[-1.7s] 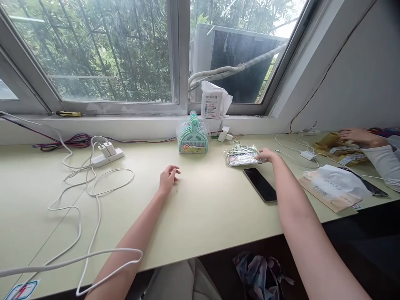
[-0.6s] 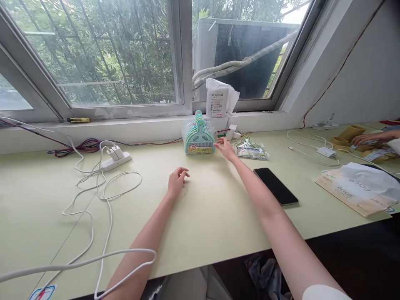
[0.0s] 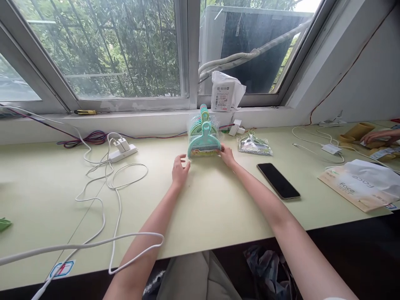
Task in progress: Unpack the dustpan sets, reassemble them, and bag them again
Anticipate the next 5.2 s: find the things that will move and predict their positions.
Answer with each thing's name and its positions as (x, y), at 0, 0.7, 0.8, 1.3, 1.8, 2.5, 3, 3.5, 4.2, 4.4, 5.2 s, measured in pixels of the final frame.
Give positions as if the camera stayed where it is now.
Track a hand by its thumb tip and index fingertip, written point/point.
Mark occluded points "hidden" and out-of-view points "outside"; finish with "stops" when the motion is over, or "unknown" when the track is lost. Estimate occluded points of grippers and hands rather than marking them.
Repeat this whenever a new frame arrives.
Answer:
teal dustpan: (204, 144) (199, 164) (199, 164) (207, 162) (208, 167) (210, 176) (220, 156) (209, 163) (210, 171) (214, 178) (198, 175)
small teal brush with blue bristles: (205, 142) (199, 161) (198, 160) (205, 161) (205, 166) (207, 176) (217, 154) (207, 161) (209, 172) (214, 181) (236, 179)
colorful paper label card: (205, 152) (202, 173) (202, 171) (214, 167) (217, 169) (220, 175) (228, 160) (222, 166) (271, 169) stops
clear plastic bag: (204, 145) (198, 166) (197, 165) (204, 165) (202, 167) (193, 173) (144, 163) (139, 167) stops
left hand: (189, 162)/(187, 157) (193, 163)/(192, 163) (191, 162)/(190, 162) (197, 165)/(201, 166) (187, 158)/(189, 162) (189, 162)/(188, 161) (144, 164)/(118, 160) (197, 162)/(198, 160) (199, 163)/(202, 166) (206, 165)/(208, 172) (186, 167)/(181, 173)
right hand: (215, 149)/(215, 149) (210, 173)/(209, 173) (207, 175)/(208, 181) (217, 165)/(219, 163) (220, 168)/(219, 161) (224, 173)/(219, 164) (231, 161)/(233, 154) (223, 166)/(220, 166) (250, 150)/(246, 150) (218, 163)/(216, 166) (233, 165)/(234, 167)

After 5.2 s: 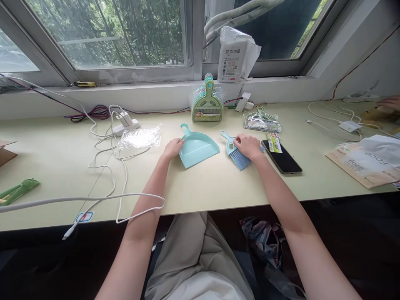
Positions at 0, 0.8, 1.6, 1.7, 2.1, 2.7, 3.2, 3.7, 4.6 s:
teal dustpan: (198, 148) (201, 152) (225, 151) (225, 150) (226, 150) (221, 155) (219, 148) (195, 136) (200, 138)
small teal brush with blue bristles: (236, 153) (235, 149) (223, 149) (223, 149) (224, 149) (221, 155) (219, 150) (195, 137) (200, 140)
colorful paper label card: (274, 143) (274, 143) (274, 143) (274, 143) (274, 143) (274, 143) (274, 143) (268, 139) (244, 121)
left hand: (187, 141)/(182, 147) (184, 144)/(185, 148) (203, 151)/(209, 149) (203, 151)/(209, 150) (204, 152)/(207, 154) (199, 143)/(204, 142) (215, 151)/(217, 144) (187, 138)/(187, 134) (192, 138)/(192, 136)
right hand: (235, 140)/(236, 143) (233, 140)/(235, 139) (217, 150)/(217, 148) (217, 150)/(217, 148) (218, 150)/(216, 149) (216, 149)/(218, 147) (220, 138)/(223, 138) (262, 146)/(270, 143) (245, 129)/(240, 126)

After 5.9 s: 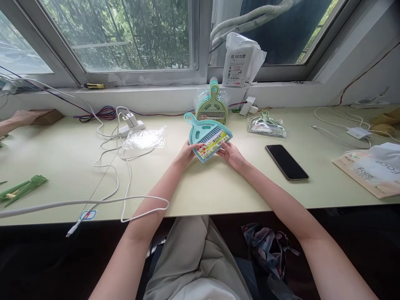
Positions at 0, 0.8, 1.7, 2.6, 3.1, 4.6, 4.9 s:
teal dustpan: (208, 138) (215, 137) (220, 137) (214, 148) (214, 145) (217, 133) (217, 133)
small teal brush with blue bristles: (206, 136) (214, 135) (218, 135) (211, 146) (211, 143) (215, 130) (215, 130)
colorful paper label card: (213, 146) (221, 143) (225, 142) (220, 149) (218, 148) (222, 142) (221, 142)
clear plastic bag: (145, 138) (145, 138) (191, 145) (178, 137) (179, 138) (201, 121) (202, 121)
left hand: (203, 144)/(201, 135) (187, 132)/(192, 129) (187, 146)/(188, 144) (178, 140)/(179, 136) (194, 142)/(195, 138) (211, 143)/(214, 138) (212, 141)/(213, 134)
right hand: (221, 141)/(218, 141) (222, 142)/(222, 140) (227, 141)/(228, 140) (222, 148)/(221, 146) (220, 147)/(220, 145) (224, 141)/(226, 138) (223, 142)/(226, 138)

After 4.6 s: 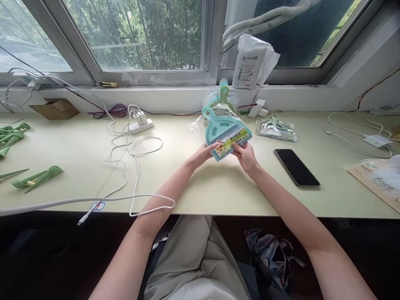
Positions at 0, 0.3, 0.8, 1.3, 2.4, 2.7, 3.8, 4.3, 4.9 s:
teal dustpan: (226, 134) (225, 134) (227, 133) (226, 133) (227, 132) (229, 132) (215, 134) (212, 136) (218, 138)
small teal brush with blue bristles: (224, 131) (223, 131) (225, 130) (224, 130) (225, 129) (228, 128) (214, 131) (212, 133) (217, 135)
colorful paper label card: (231, 142) (230, 143) (232, 142) (230, 143) (231, 142) (233, 140) (217, 142) (215, 142) (219, 146)
clear plastic bag: (211, 121) (212, 121) (213, 120) (216, 119) (217, 120) (221, 124) (214, 137) (213, 137) (218, 139)
left hand: (219, 143)/(222, 139) (221, 142)/(222, 135) (221, 142)/(224, 138) (221, 146)/(220, 141) (222, 144)/(222, 139) (219, 140)/(223, 137) (207, 143)/(207, 136) (203, 144)/(206, 142) (211, 147)/(211, 145)

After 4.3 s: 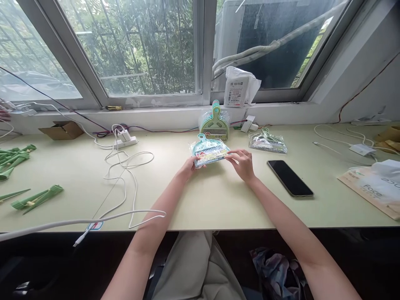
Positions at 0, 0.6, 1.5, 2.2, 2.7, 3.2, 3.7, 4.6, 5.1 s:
teal dustpan: (209, 151) (214, 152) (222, 151) (218, 153) (233, 149) (272, 139) (263, 141) stops
small teal brush with blue bristles: (208, 148) (213, 150) (222, 148) (218, 150) (233, 147) (272, 137) (263, 139) stops
colorful paper label card: (211, 156) (216, 160) (222, 159) (218, 161) (234, 157) (271, 145) (261, 145) stops
clear plastic bag: (209, 152) (214, 153) (222, 152) (218, 154) (233, 149) (271, 140) (262, 141) stops
white power strip with chargers: (126, 142) (126, 142) (126, 142) (126, 142) (126, 142) (126, 142) (126, 142) (124, 140) (146, 131)
left hand: (200, 159)/(203, 156) (208, 162)/(208, 159) (218, 171)/(203, 143) (205, 158)/(202, 150) (209, 158)/(207, 152) (208, 163)/(211, 163) (155, 146)/(156, 142) (143, 138)/(140, 139) (159, 130)/(159, 131)
right hand: (228, 158)/(225, 159) (230, 156)/(227, 157) (234, 158)/(238, 150) (228, 161)/(229, 157) (244, 157)/(246, 151) (285, 145)/(288, 144) (269, 140)/(274, 130) (229, 167)/(225, 167) (228, 167)/(224, 167)

